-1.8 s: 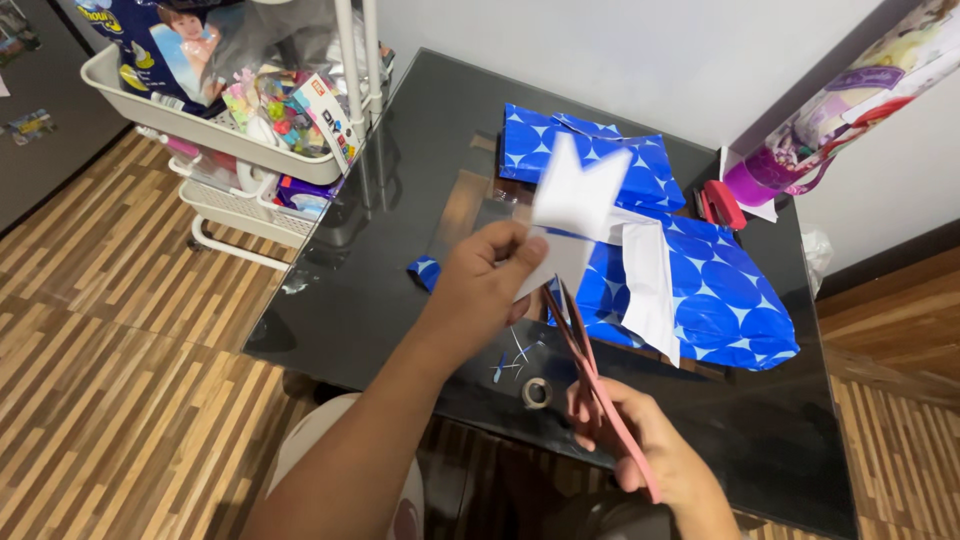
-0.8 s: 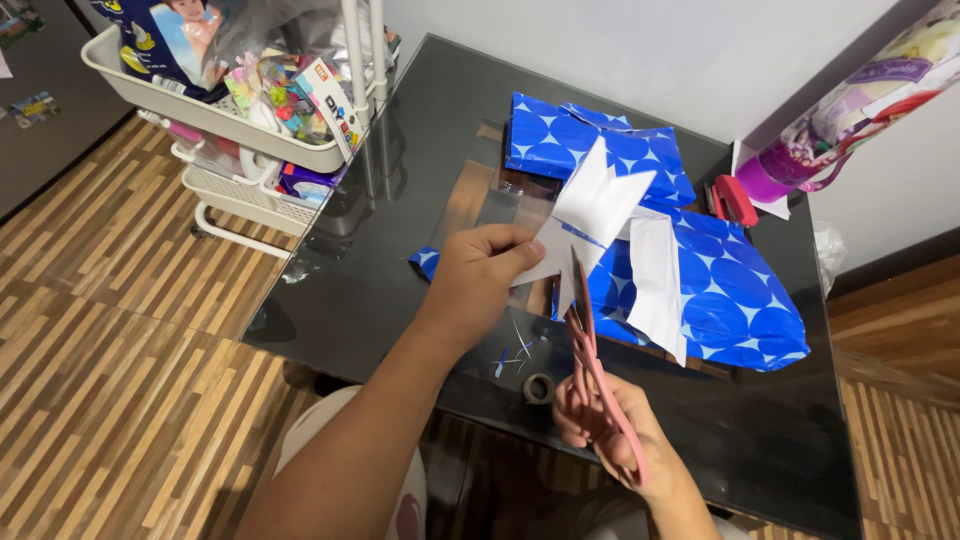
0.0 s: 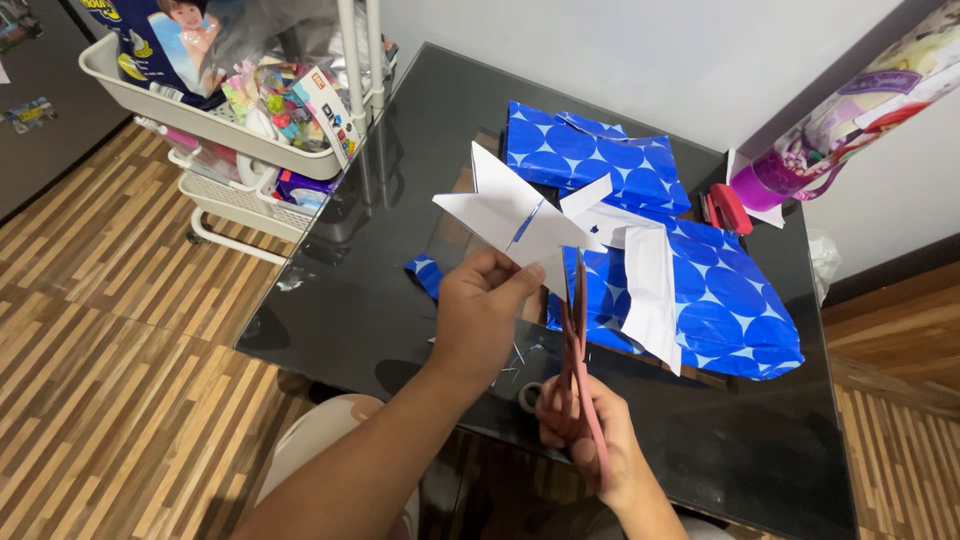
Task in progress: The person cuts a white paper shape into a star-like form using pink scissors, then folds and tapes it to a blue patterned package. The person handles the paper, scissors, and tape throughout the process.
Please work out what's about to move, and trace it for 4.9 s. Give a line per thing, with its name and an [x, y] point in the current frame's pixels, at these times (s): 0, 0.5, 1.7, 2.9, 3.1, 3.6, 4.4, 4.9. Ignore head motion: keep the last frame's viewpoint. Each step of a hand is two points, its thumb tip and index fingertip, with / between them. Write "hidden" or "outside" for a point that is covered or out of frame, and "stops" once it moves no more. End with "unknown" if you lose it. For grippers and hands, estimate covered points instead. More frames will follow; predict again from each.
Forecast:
pink scissors: [578, 360] [573, 374] [560, 377] [568, 366] stops
white notched paper shape: [519, 225] [525, 224] [524, 226] [512, 247] stops
left hand: [536, 267]/[537, 269] [499, 259]/[518, 258] [501, 252]/[512, 264] [533, 286]/[543, 287] stops
right hand: [594, 444]/[560, 406] [602, 446]/[567, 426] [604, 459]/[559, 434] [585, 444]/[557, 417] [588, 450]/[556, 417] [580, 439]/[560, 421] [575, 442]/[556, 425] [572, 431]/[555, 422]

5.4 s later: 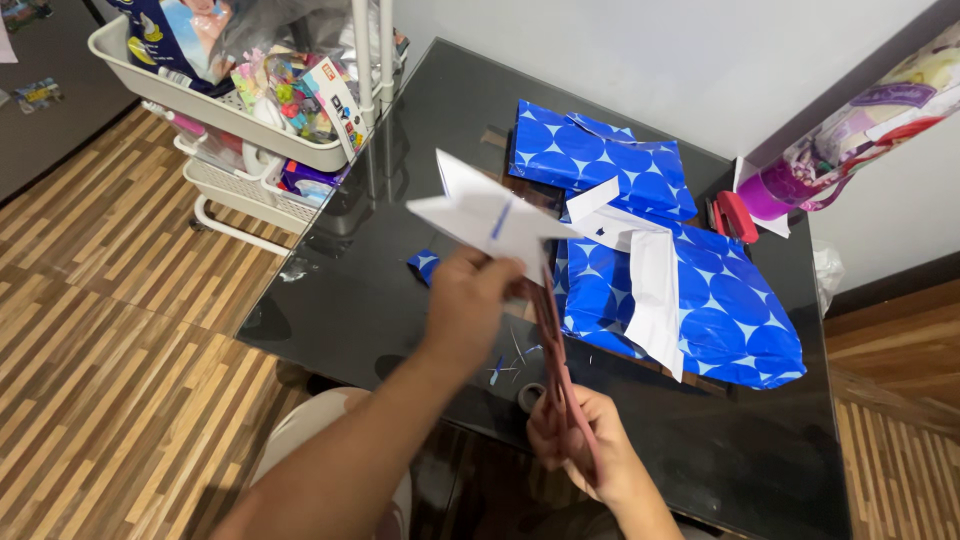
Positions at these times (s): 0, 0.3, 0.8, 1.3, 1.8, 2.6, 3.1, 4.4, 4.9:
pink scissors: [558, 364] [606, 379] [736, 279] [768, 276] [699, 245] [553, 374] stops
white notched paper shape: [498, 220] [504, 214] [602, 300] [622, 279] [584, 279] [542, 211] [545, 216] stops
left hand: [515, 263]/[523, 261] [483, 254]/[509, 241] [564, 352]/[575, 330] [579, 331]/[573, 332] [501, 264]/[491, 257] [512, 220]/[514, 223] [518, 223]/[519, 236] [518, 227]/[522, 243] [518, 228]/[522, 243]
right hand: [555, 441]/[552, 429] [628, 400]/[578, 400] [595, 322]/[624, 284] [615, 292]/[661, 279] [576, 299]/[617, 284] [561, 461]/[558, 447] [574, 457]/[541, 432] [571, 461]/[544, 449] [538, 446]/[545, 451]

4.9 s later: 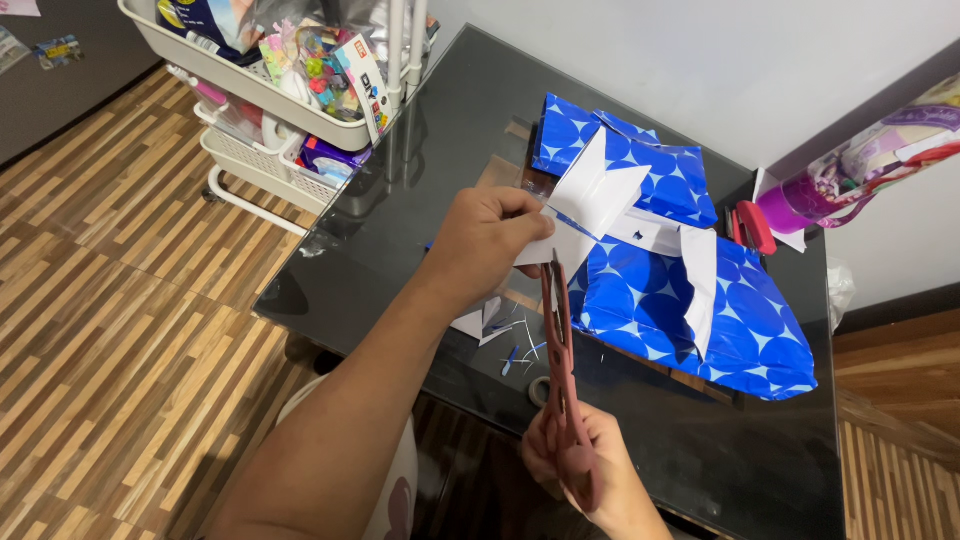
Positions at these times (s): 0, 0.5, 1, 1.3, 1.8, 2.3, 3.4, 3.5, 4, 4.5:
pink scissors: [564, 372] [564, 362] [559, 362] [590, 354] [658, 297] [732, 284] [776, 272] [764, 278] [697, 272] [623, 277]
white notched paper shape: [582, 214] [579, 218] [568, 210] [539, 196] [543, 267] [548, 291] [576, 306] [574, 254] [577, 259] [544, 265]
left hand: [550, 221]/[552, 237] [550, 226]/[553, 239] [544, 220]/[548, 226] [519, 217]/[514, 227] [542, 297]/[541, 304] [563, 318]/[554, 321] [530, 300]/[533, 300] [536, 274]/[537, 275] [552, 290]/[546, 291] [519, 294]/[510, 296]
right hand: [550, 439]/[556, 446] [580, 427]/[555, 435] [581, 415]/[550, 428] [609, 406]/[575, 409] [597, 365]/[594, 326] [601, 331]/[644, 300] [638, 308]/[672, 279] [624, 307]/[653, 280] [585, 316]/[623, 285] [591, 327]/[593, 325]

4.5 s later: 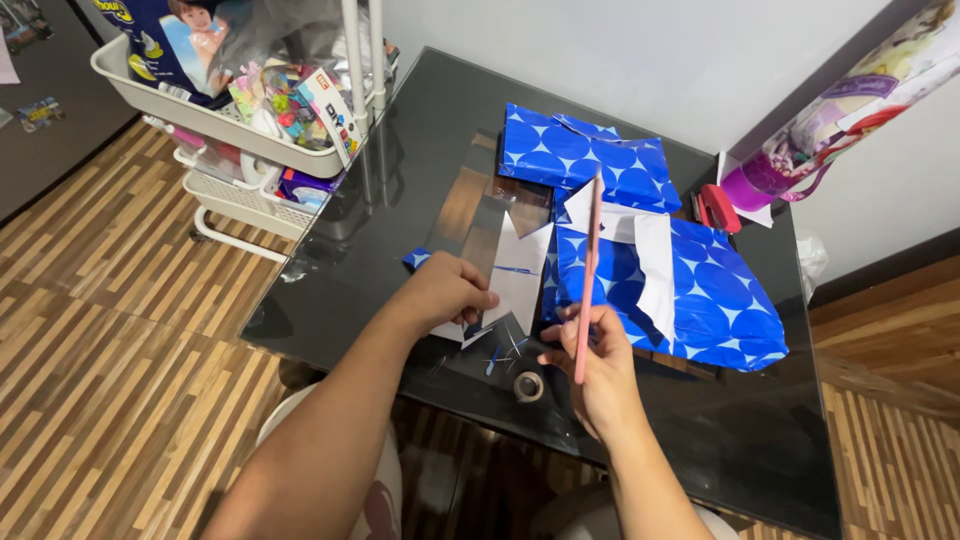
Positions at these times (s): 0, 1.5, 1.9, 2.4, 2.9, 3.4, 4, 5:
pink scissors: [590, 273] [606, 242] [478, 266] [472, 240] stops
white notched paper shape: [518, 270] [492, 256] [387, 204] [379, 210] [383, 208] [484, 270] [533, 325] [574, 298]
small blue wrapping paper strip: [415, 260] [415, 260] [415, 260] [415, 260] [376, 251] [544, 205] [605, 295] [610, 290]
left hand: [496, 300]/[489, 303] [466, 260]/[472, 252] [372, 213]/[372, 214] [363, 217]/[366, 217] [367, 215]/[368, 216] [461, 267]/[462, 255] [520, 309]/[537, 296] [559, 293]/[553, 272]
right hand: [565, 325]/[569, 322] [574, 293]/[583, 293] [490, 301]/[515, 312] [474, 272]/[495, 262] [419, 264]/[425, 252] [535, 239]/[544, 230] [556, 322]/[551, 306] [583, 308]/[603, 287]

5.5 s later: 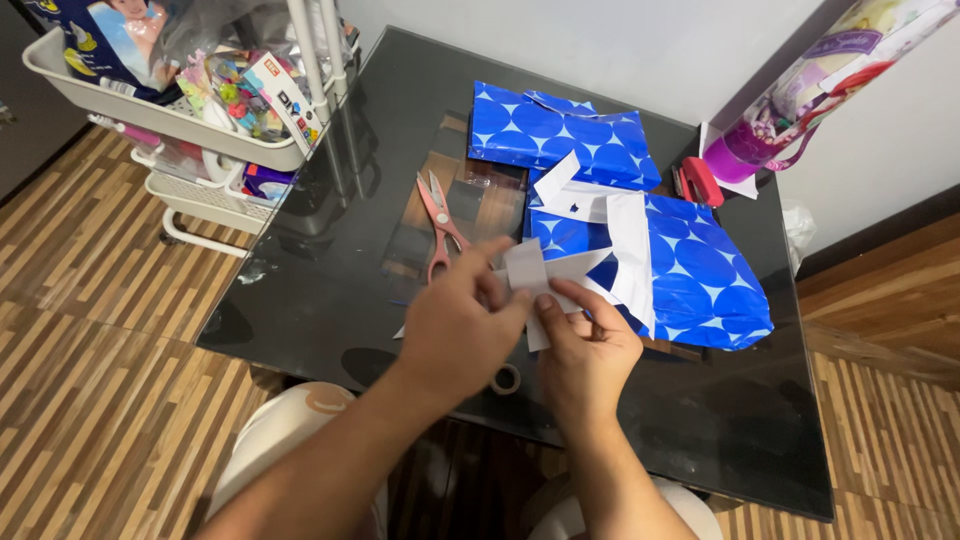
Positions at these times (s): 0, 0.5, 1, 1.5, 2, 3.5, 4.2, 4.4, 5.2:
white notched paper shape: [549, 293] [518, 294] [535, 280] [540, 286] [521, 298] [529, 285] [531, 290] [532, 295] [526, 308]
small blue wrapping paper strip: [530, 288] [504, 270] [536, 296] [529, 315] [519, 302] [515, 288] [516, 300] [520, 300] [534, 309]
left hand: [523, 294]/[508, 241] [484, 245]/[482, 235] [548, 342]/[554, 324] [517, 294]/[521, 283] [497, 265]/[500, 257] [506, 281]/[506, 268] [515, 305]/[517, 259] [516, 305]/[525, 268] [506, 294]/[501, 298]
right hand: [542, 302]/[550, 285] [531, 305]/[537, 285] [558, 291]/[555, 275] [536, 304]/[547, 286] [526, 318]/[535, 292] [553, 309]/[540, 277] [539, 323]/[565, 255] [544, 318]/[556, 253] [559, 311]/[547, 279]

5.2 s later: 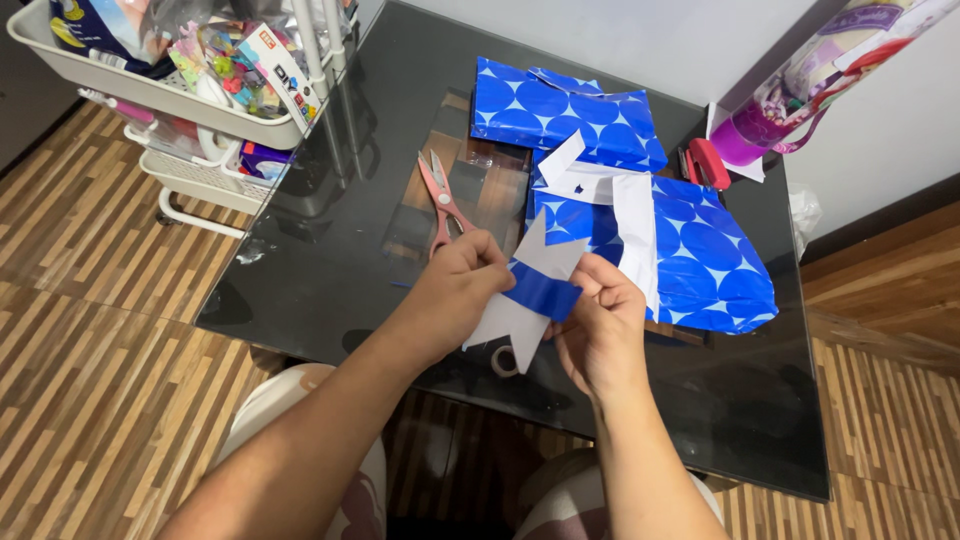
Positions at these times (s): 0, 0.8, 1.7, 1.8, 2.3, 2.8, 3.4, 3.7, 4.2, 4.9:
white notched paper shape: [533, 289] [533, 285] [537, 291] [533, 296] [543, 271] [531, 266] [526, 273] [522, 283] [522, 274] [584, 287]
small blue wrapping paper strip: [540, 291] [534, 281] [537, 290] [533, 296] [469, 251] [521, 283] [514, 285] [516, 284] [519, 274] [578, 287]
left hand: [512, 275]/[507, 279] [517, 279]/[520, 277] [521, 274]/[528, 285] [516, 271]/[523, 283] [447, 223]/[448, 203] [511, 270]/[515, 238] [508, 271]/[511, 235] [507, 260]/[515, 258] [507, 253]/[515, 251] [578, 262]/[576, 258]
right hand: [566, 293]/[554, 260] [549, 278]/[552, 282] [555, 294]/[565, 295] [549, 304]/[553, 289] [547, 285]/[549, 275] [553, 280]/[531, 265] [529, 298]/[526, 271] [532, 308]/[537, 285] [546, 295]/[545, 298] [587, 303]/[601, 278]

